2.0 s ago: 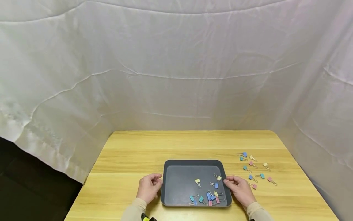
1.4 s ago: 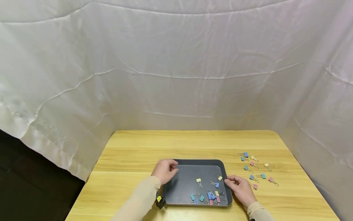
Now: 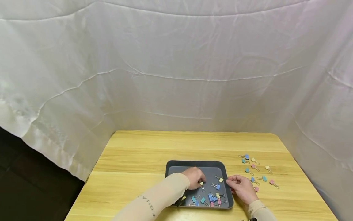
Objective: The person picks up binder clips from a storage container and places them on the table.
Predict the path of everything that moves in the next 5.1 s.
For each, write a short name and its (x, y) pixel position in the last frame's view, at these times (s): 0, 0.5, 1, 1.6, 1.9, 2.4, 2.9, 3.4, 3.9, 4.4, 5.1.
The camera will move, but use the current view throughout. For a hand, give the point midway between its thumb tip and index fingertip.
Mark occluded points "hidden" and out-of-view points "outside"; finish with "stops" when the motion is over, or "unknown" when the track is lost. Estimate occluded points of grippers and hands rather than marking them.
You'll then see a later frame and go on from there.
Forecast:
yellow binder clip: (202, 185) (201, 185) (181, 166) (143, 167) (141, 169) stops
left hand: (204, 183) (201, 186) (181, 169) (146, 169) (142, 172) (149, 169) (175, 165) (199, 170) (218, 178) (224, 184) (218, 180)

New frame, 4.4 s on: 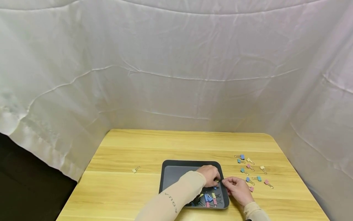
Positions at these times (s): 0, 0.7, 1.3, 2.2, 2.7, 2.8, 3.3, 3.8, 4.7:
yellow binder clip: (217, 182) (213, 181) (208, 181) (195, 168) (155, 157) (147, 158) (130, 164) (130, 165) (130, 167)
left hand: (220, 184) (214, 180) (209, 182) (196, 170) (156, 158) (149, 159) (132, 166) (133, 164) (183, 161)

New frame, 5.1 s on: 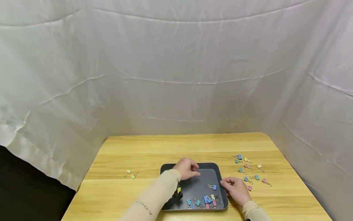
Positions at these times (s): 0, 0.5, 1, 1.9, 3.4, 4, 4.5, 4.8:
blue binder clip: (214, 187) (214, 187) (214, 187) (212, 183) (153, 158) (140, 164) (138, 167) (138, 167)
left hand: (200, 172) (213, 182) (216, 189) (214, 186) (156, 159) (143, 164) stops

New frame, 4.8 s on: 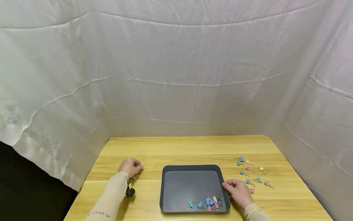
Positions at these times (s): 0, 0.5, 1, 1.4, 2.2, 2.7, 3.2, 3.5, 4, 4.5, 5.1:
yellow binder clip: (215, 199) (215, 199) (215, 199) (215, 199) (218, 199) (219, 199) (218, 196) (214, 191) (202, 178) (181, 161) (153, 163)
left hand: (143, 166) (167, 157) (188, 169) (200, 176) (215, 197) (218, 199) (216, 195) (212, 191) (201, 179) (181, 163) (153, 165)

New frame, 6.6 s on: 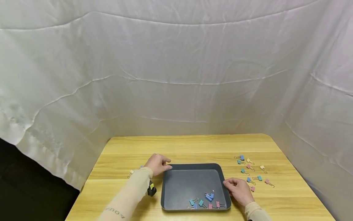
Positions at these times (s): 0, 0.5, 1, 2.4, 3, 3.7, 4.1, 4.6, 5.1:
blue binder clip: (209, 198) (209, 198) (209, 198) (214, 200) (209, 184) (175, 165) (147, 169) (127, 182) (127, 183)
left hand: (172, 164) (194, 174) (212, 188) (215, 200) (210, 186) (177, 166) (148, 170) (129, 184) (130, 185)

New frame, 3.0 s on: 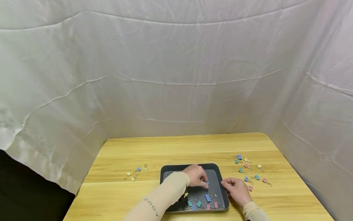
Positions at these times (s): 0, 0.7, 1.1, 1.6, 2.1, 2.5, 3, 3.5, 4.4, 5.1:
blue binder clip: (207, 184) (172, 166) (144, 171) (124, 184) (124, 186) (126, 186) hidden hidden (126, 186) (126, 186)
left hand: (208, 186) (174, 167) (146, 172) (126, 186) (127, 188) (128, 186) (137, 180) (155, 174) (185, 177) (207, 191)

